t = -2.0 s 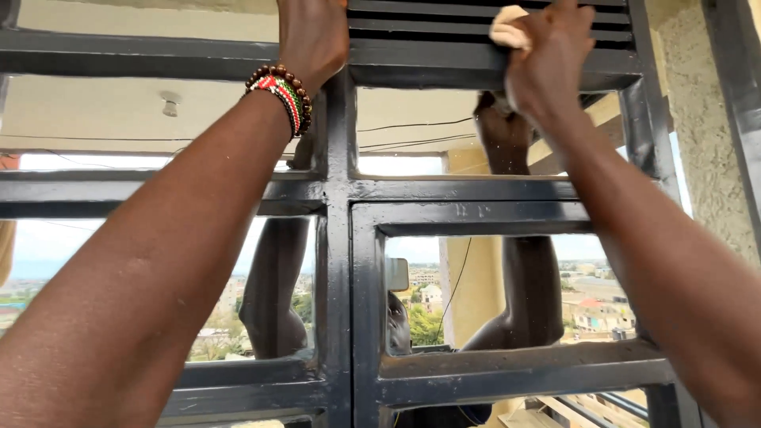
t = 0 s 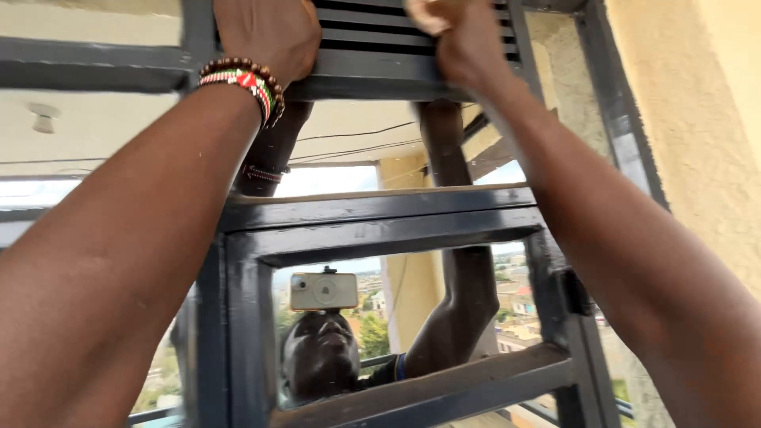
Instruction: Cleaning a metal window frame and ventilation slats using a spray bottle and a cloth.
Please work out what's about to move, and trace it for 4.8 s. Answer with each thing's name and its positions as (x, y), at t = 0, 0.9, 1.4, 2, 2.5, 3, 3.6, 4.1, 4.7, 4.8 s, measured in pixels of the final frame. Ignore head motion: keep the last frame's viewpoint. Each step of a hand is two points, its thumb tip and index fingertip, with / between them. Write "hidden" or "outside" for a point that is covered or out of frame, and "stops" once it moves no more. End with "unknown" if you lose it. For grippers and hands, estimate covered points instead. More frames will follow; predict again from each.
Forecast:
beige cleaning cloth: (428, 14) outside (362, 11) (402, 14) (436, 16) (264, 33) (272, 51) (435, 61) (476, 47) (485, 47)
right hand: (451, 24)/(432, 7) outside (412, 14)/(401, 5) (445, 14)/(437, 11) (435, 29)/(428, 7) (295, 47)/(268, 41) (300, 59)/(287, 57) (433, 72)/(434, 68) (491, 77)/(459, 56) (489, 69)/(464, 50)

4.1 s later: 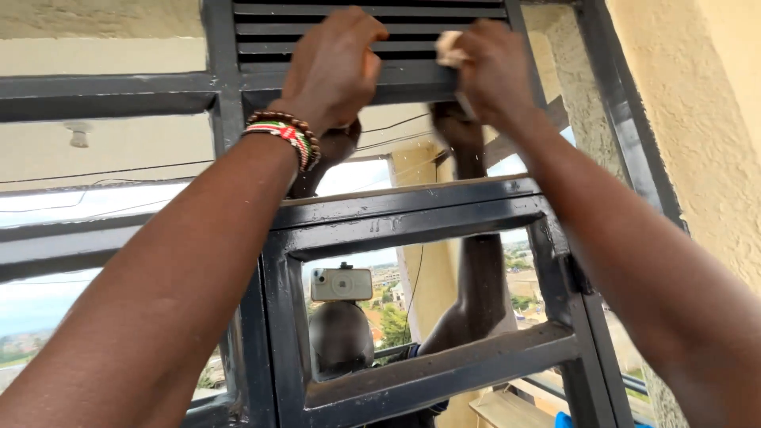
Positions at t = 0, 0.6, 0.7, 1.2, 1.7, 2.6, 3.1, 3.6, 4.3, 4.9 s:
beige cleaning cloth: (451, 49) (490, 32) (499, 31) outside outside outside (463, 4) (314, 27) (399, 5) (376, 21)
left hand: (363, 50)/(370, 34) (377, 10)/(364, 31) (375, 4)/(362, 25) (374, 8)/outside (373, 4)/outside (328, 10)/outside (275, 49)/(284, 3) outside/(255, 6) (354, 69)/(352, 45) (337, 48)/(334, 37)
right hand: (449, 60)/(450, 56) (506, 61)/(473, 42) (504, 53)/(478, 36) outside outside outside outside (336, 37)/(313, 29) (405, 31)/(390, 14) (409, 45)/(381, 19)

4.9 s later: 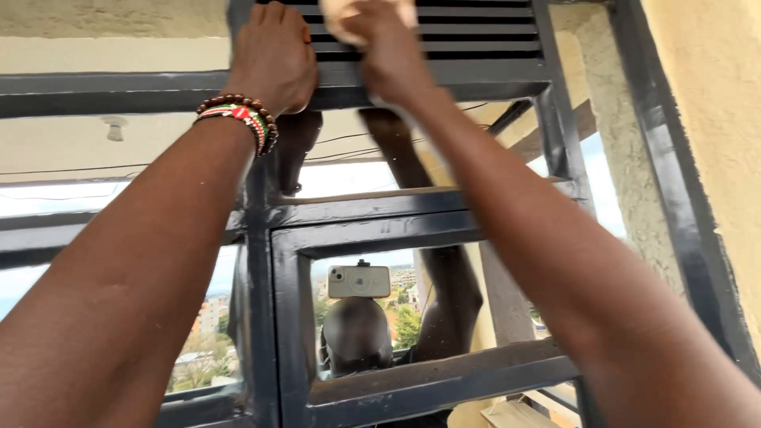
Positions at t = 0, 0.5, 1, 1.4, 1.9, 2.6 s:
beige cleaning cloth: (351, 17) (459, 34) (418, 50) (455, 43) (398, 33) (322, 54)
left hand: (305, 45)/(303, 33) (319, 45)/(319, 31) (336, 70)/(348, 60) (253, 51)/(269, 47) (253, 53)/(264, 51) (271, 71)/(280, 34)
right hand: (386, 43)/(357, 15) (484, 45)/(463, 40) (438, 61)/(423, 57) (457, 44)/(453, 43) (395, 34)/(387, 39) (337, 86)/(298, 57)

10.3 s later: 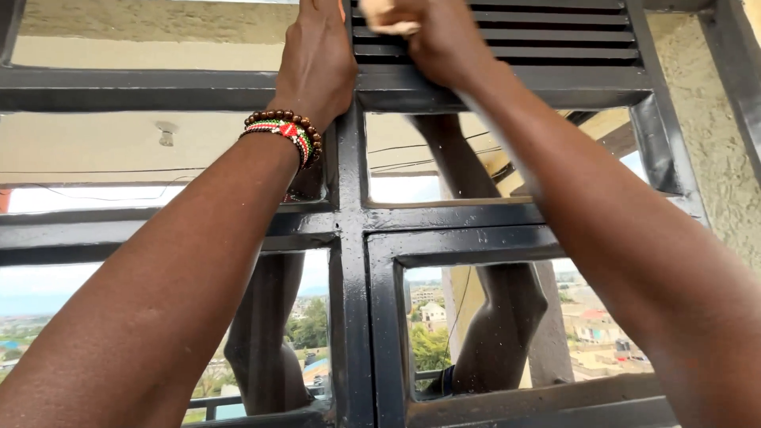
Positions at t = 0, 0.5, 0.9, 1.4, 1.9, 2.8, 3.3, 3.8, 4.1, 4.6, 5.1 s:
beige cleaning cloth: (385, 15) (380, 30) (377, 42) (413, 51) (477, 56) (546, 22) (447, 19) outside (555, 3) outside outside
left hand: (333, 41)/(333, 3) (321, 39)/(328, 41) (319, 42)/(334, 51) (325, 52)/(332, 58) (332, 46)/(339, 50) (369, 56)/(378, 42) (379, 50)/(383, 38) (377, 46)/(377, 27) (378, 44)/(384, 37) outside outside

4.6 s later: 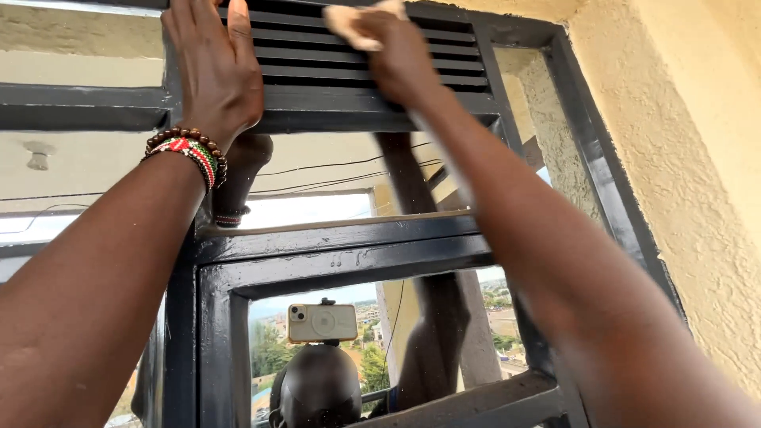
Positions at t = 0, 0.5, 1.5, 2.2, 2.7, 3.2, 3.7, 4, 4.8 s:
beige cleaning cloth: (358, 23) (302, 18) (389, 26) (458, 37) (366, 39) (262, 40) (316, 74) (293, 84) (468, 67)
left hand: (237, 12)/outside (249, 6)/(241, 3) (289, 45)/(248, 8) (267, 52)/(253, 55) (197, 24)/(206, 26) (214, 48)/(234, 72) (235, 51)/(234, 70) (258, 70)/(258, 76) (390, 102)/(378, 87)
right hand: (385, 48)/(358, 18) (314, 38)/(305, 20) (431, 31)/(411, 17) (472, 43)/(459, 39) unknown

